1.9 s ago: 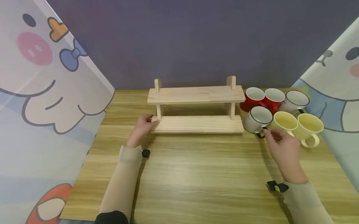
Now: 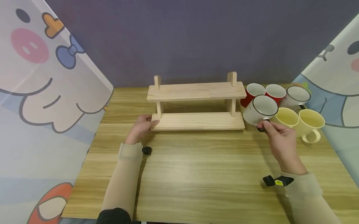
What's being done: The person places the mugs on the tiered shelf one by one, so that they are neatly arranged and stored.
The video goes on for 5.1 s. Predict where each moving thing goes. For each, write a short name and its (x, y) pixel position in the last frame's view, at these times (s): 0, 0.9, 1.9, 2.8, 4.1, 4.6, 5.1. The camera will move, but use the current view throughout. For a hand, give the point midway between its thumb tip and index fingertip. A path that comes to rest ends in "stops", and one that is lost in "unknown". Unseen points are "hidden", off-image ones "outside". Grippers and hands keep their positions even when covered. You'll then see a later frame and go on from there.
white mug with black rim and handle: (260, 110) (235, 81) (224, 78) stops
right hand: (267, 122) (237, 90) (223, 83) (256, 92) (305, 139) (292, 134) (291, 132)

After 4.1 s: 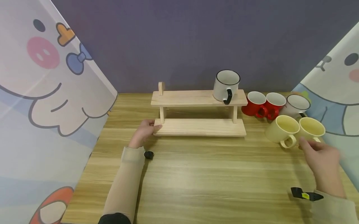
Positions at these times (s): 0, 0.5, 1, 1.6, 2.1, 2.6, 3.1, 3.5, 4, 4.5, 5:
pale yellow mug: (283, 129) (283, 129) (282, 128) (277, 125) (264, 120) (238, 123) (205, 117) (194, 106) (196, 87) (199, 85) (199, 85)
right hand: (305, 145) (293, 140) (291, 139) (287, 136) (278, 133) (252, 135) (216, 128) (199, 114) (193, 94) (195, 90) (195, 90)

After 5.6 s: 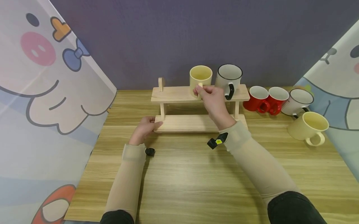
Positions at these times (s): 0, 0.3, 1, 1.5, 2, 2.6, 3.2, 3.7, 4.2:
right hand: (195, 86) (195, 89) (219, 93) (258, 94) (300, 105) (343, 127) (326, 137) (319, 138) (316, 136)

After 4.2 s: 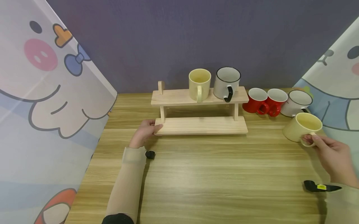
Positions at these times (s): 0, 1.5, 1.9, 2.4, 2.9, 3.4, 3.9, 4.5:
pale yellow mug: (303, 127) (229, 120) (195, 119) (169, 107) (169, 87) stops
right hand: (316, 137) (243, 131) (206, 130) (172, 115) (165, 96) (165, 93) (167, 98) (179, 106)

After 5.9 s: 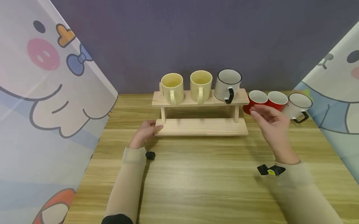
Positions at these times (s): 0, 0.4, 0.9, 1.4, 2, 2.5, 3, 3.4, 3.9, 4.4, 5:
red mug with white interior: (255, 101) (255, 101) (255, 101) (256, 103) (254, 104) (254, 103) (253, 104) (256, 101) (263, 100) (261, 107) (235, 120)
right hand: (256, 110) (273, 109) (276, 110) (272, 108) (263, 110) (258, 109) (257, 109) (261, 106) (267, 108) (265, 118) (238, 130)

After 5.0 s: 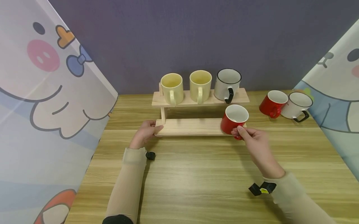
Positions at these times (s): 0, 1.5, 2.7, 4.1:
right hand: (238, 129) (236, 128) (284, 107) (280, 108)

